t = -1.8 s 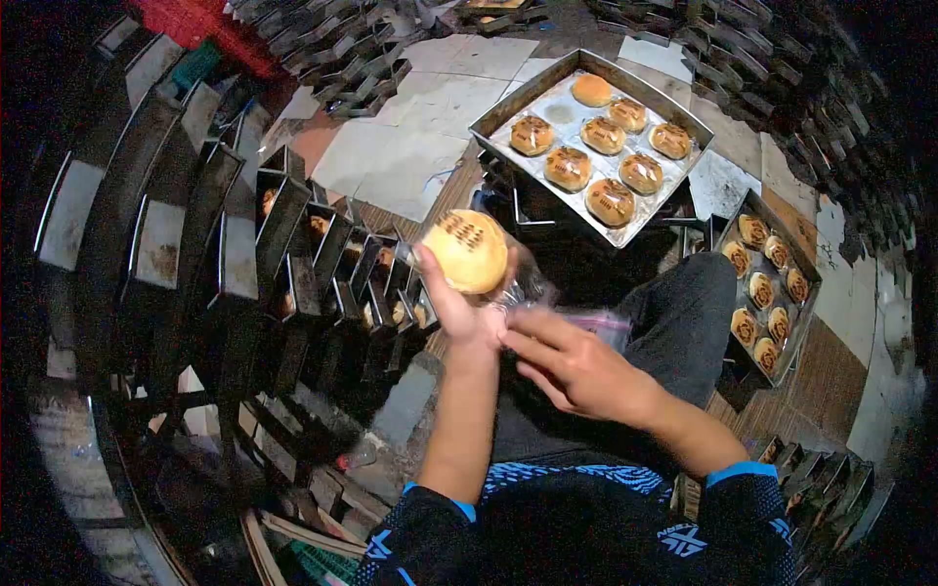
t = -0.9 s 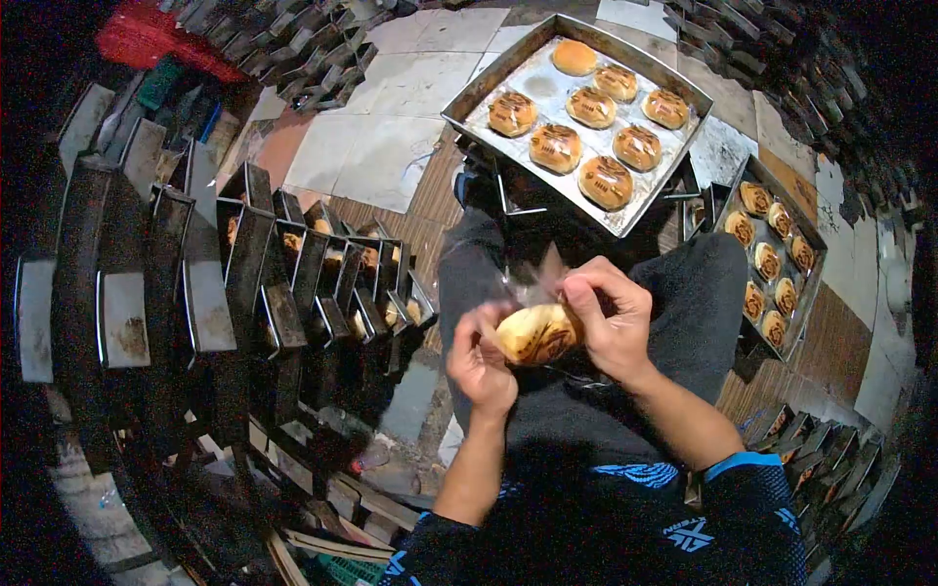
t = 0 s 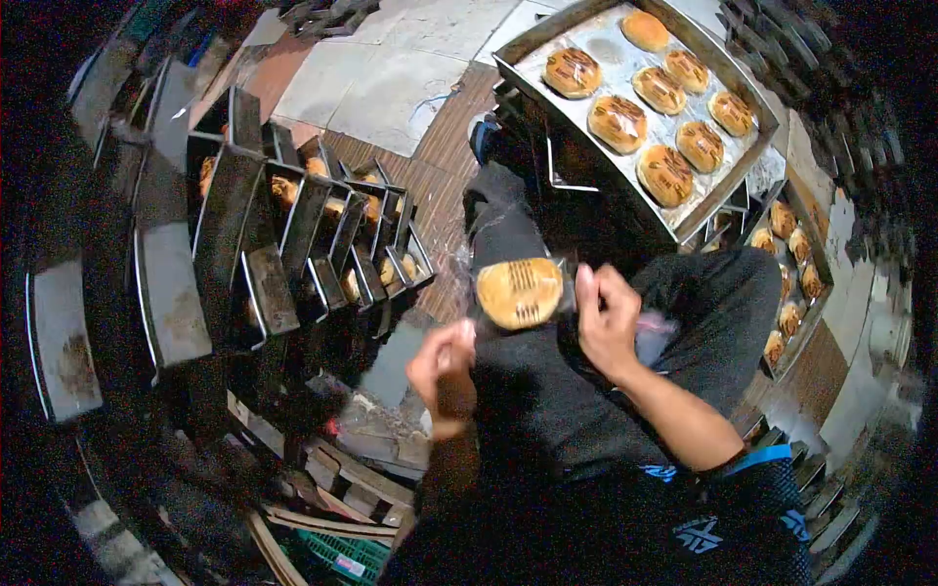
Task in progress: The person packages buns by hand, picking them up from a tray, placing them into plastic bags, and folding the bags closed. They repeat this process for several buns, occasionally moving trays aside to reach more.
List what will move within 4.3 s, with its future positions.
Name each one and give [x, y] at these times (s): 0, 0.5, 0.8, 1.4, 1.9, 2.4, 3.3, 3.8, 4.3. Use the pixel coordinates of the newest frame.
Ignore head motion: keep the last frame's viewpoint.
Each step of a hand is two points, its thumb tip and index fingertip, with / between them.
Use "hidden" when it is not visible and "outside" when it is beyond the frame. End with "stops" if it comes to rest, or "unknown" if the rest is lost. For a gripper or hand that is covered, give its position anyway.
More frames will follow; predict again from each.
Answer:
bun in clear wrapper: [519, 292] [509, 286] [617, 72] [608, 46] stops
round golden bun: [645, 31] [645, 31] [645, 31] [645, 31] [645, 31] [655, 30] [526, 288] [540, 311] [565, 371]
clear printed plastic bag: hidden hidden hidden [599, 312] [492, 280] [562, 296] [517, 281] [506, 290] [538, 337]
left hand: [465, 332]/[463, 327] [446, 265]/[451, 263] [592, 289]/[580, 281] [649, 316]/[640, 309] [450, 237]/[460, 242] [466, 227]/[469, 229] [458, 327]/[510, 248] [470, 331]/[541, 272] [537, 408]/[521, 393]
right hand: [579, 275]/[585, 297] [541, 311]/[527, 263] [654, 66]/[653, 75] [688, 323]/[692, 310] [640, 108]/[647, 90] [646, 26]/[659, 23] [613, 452]/[604, 433] [648, 439]/[644, 419] [672, 380]/[682, 363]

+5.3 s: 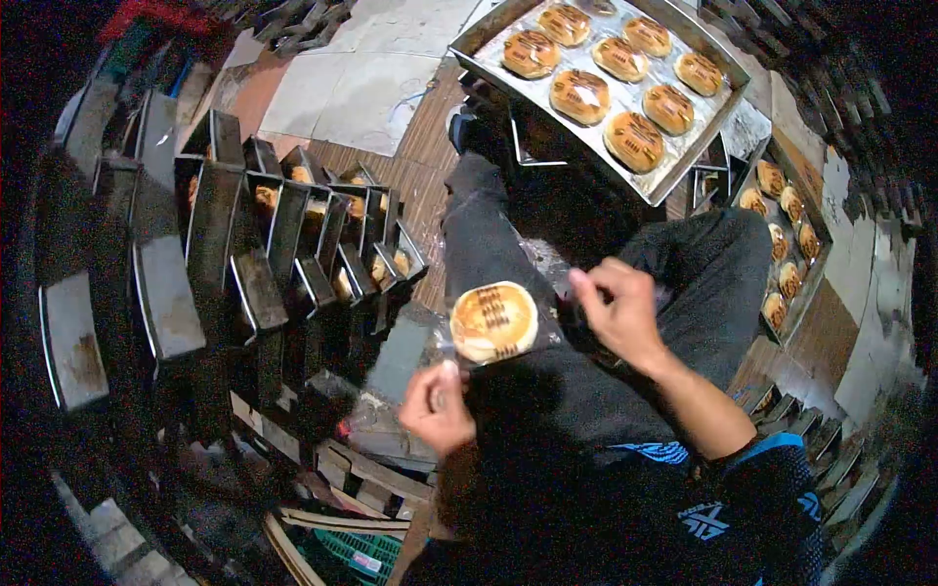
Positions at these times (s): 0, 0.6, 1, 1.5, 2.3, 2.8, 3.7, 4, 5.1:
round golden bun: [494, 321] [618, 37] [811, 195] stops
square metal baking tray: [605, 81] [605, 81] [608, 75] [780, 141] [781, 238] [789, 242] stops
square metal baking tray: hidden hidden hidden [602, 84] [602, 84] [602, 84] [604, 75] [602, 18] [600, 76]
clear printed plastic bag: [498, 321] [618, 36] [824, 202] [824, 202] [824, 202] [824, 202] hidden hidden hidden
clear printed plastic bag: hidden hidden hidden hidden hidden [625, 322] [465, 245] [459, 273] [503, 267]
left hand: [449, 366]/[449, 367] [490, 257]/[488, 265] [487, 251]/[485, 264] [515, 277]/[506, 285] [608, 286]/[606, 270] [621, 290]/[610, 292] [412, 258]/[415, 258] [415, 263]/[409, 254] [446, 247]/[446, 244]
right hand: [573, 282]/[584, 295] [649, 21]/[658, 25] [653, 172]/[645, 169] [845, 299]/[839, 280] [764, 321]/[768, 326] [638, 311]/[640, 297] [632, 154]/[641, 151] [651, 12]/[661, 20] [674, 104]/[686, 106]

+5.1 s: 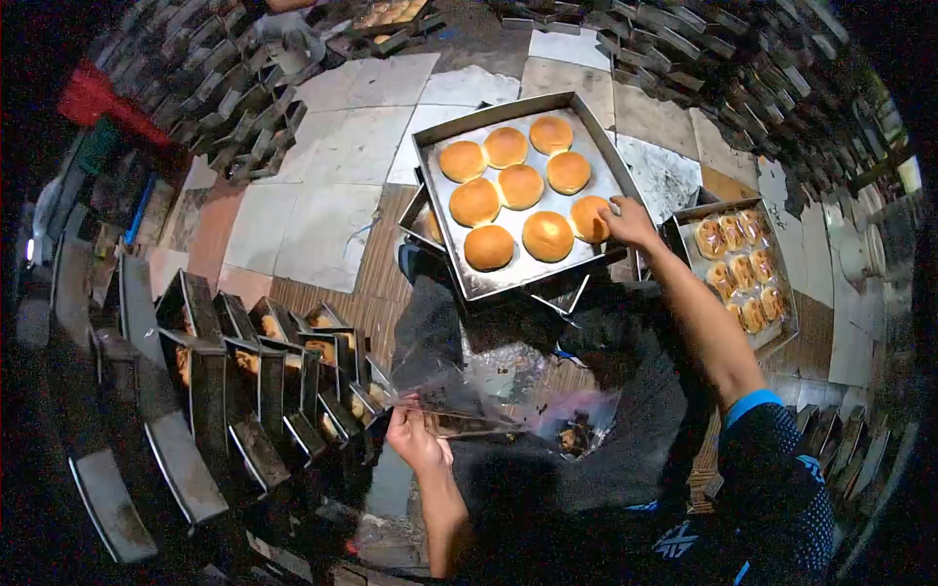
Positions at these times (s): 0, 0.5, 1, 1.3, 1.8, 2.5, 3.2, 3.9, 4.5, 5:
round golden bun: [591, 218] [618, 217] [498, 428] [452, 414] [422, 395] [456, 398] [483, 429] [596, 228] [609, 215] [609, 215]
clear printed plastic bag: [466, 410] [474, 405] [443, 384] [460, 393] [427, 392] [459, 404] [484, 428] [597, 227] [609, 215] [609, 215]
clear printed plastic bag: hidden hidden hidden hidden hidden hidden hidden hidden [594, 381] [457, 388]
left hand: [414, 402]/[414, 399] [416, 390]/[415, 383] [416, 453]/[451, 377] [420, 476]/[446, 410] [389, 439]/[422, 389] [417, 453]/[410, 448] [430, 481]/[427, 482] [555, 387]/[541, 369] [540, 380]/[540, 376] [411, 369]/[413, 368]
right hand: [599, 205]/[611, 201] [635, 195]/[624, 200] [554, 489]/[538, 471] [542, 522]/[518, 508] outside/[623, 585] [510, 405]/[510, 398] [514, 420]/[525, 433] [621, 229]/[623, 235] [656, 342]/[652, 337] [523, 224]/[529, 213]

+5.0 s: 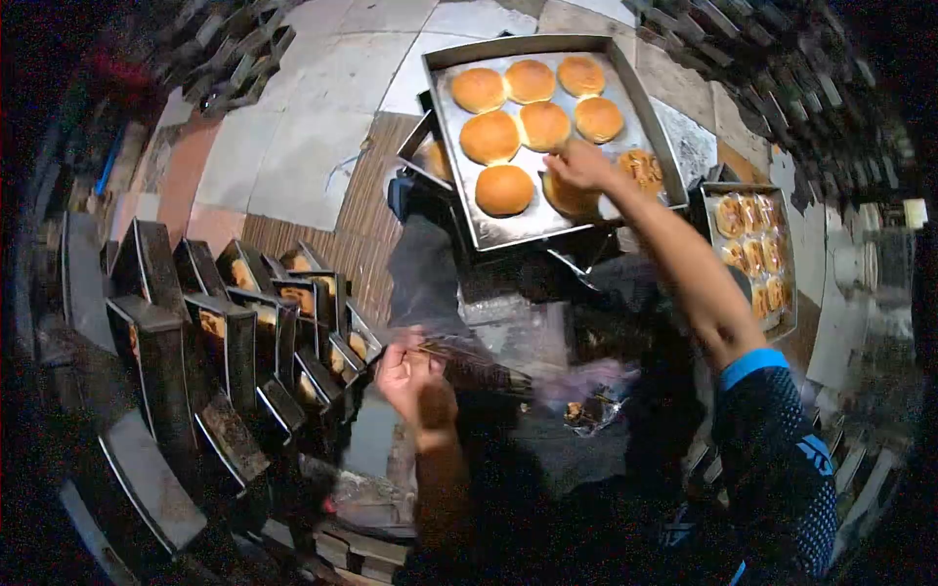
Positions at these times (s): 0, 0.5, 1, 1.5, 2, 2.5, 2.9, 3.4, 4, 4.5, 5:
round golden bun: [570, 189] [591, 318] [587, 426] [518, 383] [543, 431] [467, 386] [461, 347] [457, 394] [574, 180] stops
clear printed plastic bag: [472, 363] [512, 311] [481, 375] [467, 358] [504, 410] [470, 385] [466, 343] [453, 391] [574, 180] stops
clear printed plastic bag: hidden hidden hidden hidden hidden hidden hidden hidden [595, 388] [591, 370] [460, 354]
left hand: [416, 337]/[418, 336] [463, 326]/[461, 321] [615, 512]/[625, 398] [541, 443]/[549, 373] [518, 462]/[503, 416] [424, 441]/[418, 439] [405, 409]/[406, 407] [407, 424]/[406, 423] [590, 379]/[587, 369] [515, 348]/[517, 344] [395, 352]/[401, 351]
right hand: [547, 168]/[553, 157] [634, 343]/[618, 308] [620, 512]/[640, 500] [614, 575]/[617, 557] [632, 453]/[642, 442] [533, 397]/[535, 388] [517, 321]/[528, 339] [497, 436]/[475, 398] [617, 377]/[616, 361] [668, 348]/[667, 340] [478, 181]/[501, 183]

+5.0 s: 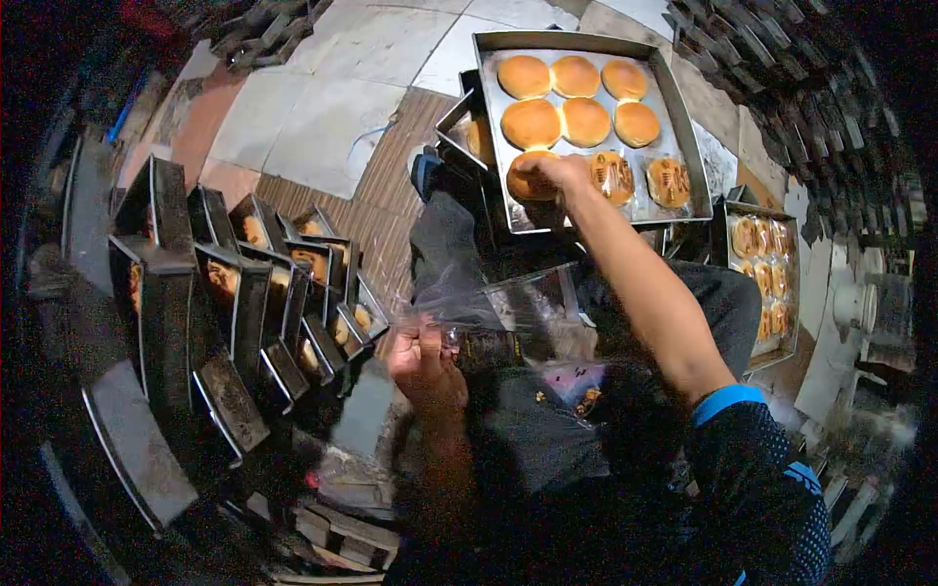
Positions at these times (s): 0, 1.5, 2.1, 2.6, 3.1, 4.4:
round golden bun: [533, 177] [517, 347] [536, 439] [488, 343] [492, 399] [778, 241]
clear printed plastic bag: [491, 334] [434, 315] [463, 414] [475, 325] [479, 390] [777, 241]
left hand: [424, 324]/[428, 325] [555, 409]/[588, 351] [538, 511]/[498, 503] [466, 365]/[463, 360] [464, 461]/[467, 462] [519, 314]/[511, 333]
right hand: [517, 165]/[537, 171] [683, 538]/[679, 523] [679, 475]/[698, 467] [516, 342]/[522, 336] [590, 397]/[596, 398] [777, 259]/[783, 267]

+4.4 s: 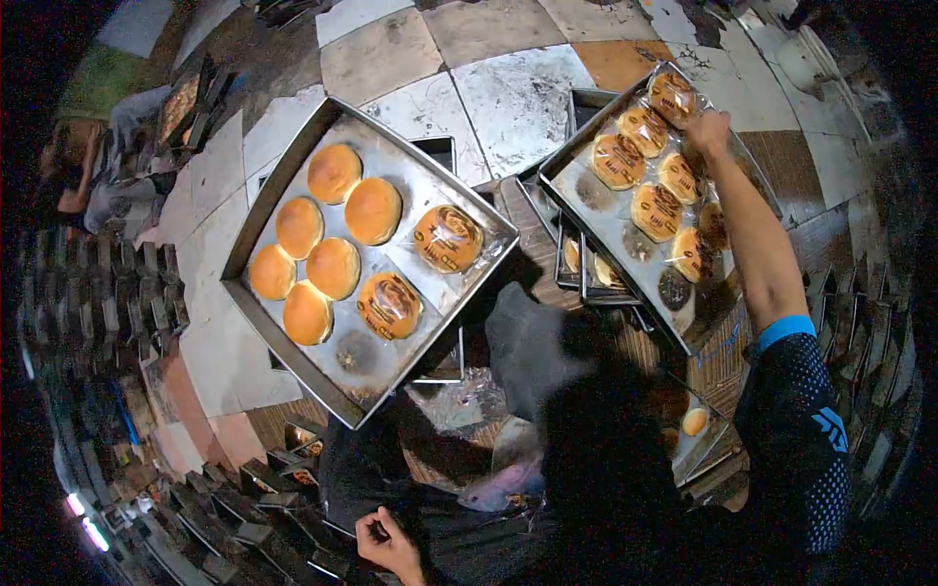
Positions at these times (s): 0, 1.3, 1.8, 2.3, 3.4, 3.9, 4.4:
round golden bun: [673, 98] [346, 361] stops
round golden bun: [372, 211] [372, 211] [372, 211] [385, 202] [385, 585] [435, 584] [379, 555]
clear printed plastic bag: [673, 98] [346, 361] stops
clear printed plastic bag: hidden [475, 530] [365, 521] [374, 498] outside outside [374, 579]
left hand: [378, 509]/[383, 521] [468, 519]/[450, 504] [331, 532]/[332, 524] [332, 531]/[336, 517] outside outside/[401, 562] outside
right hand: [687, 123]/[700, 124] [485, 518]/[477, 515] [336, 288]/[358, 266] [367, 182]/[381, 174] outside outside [391, 564]/[388, 561]

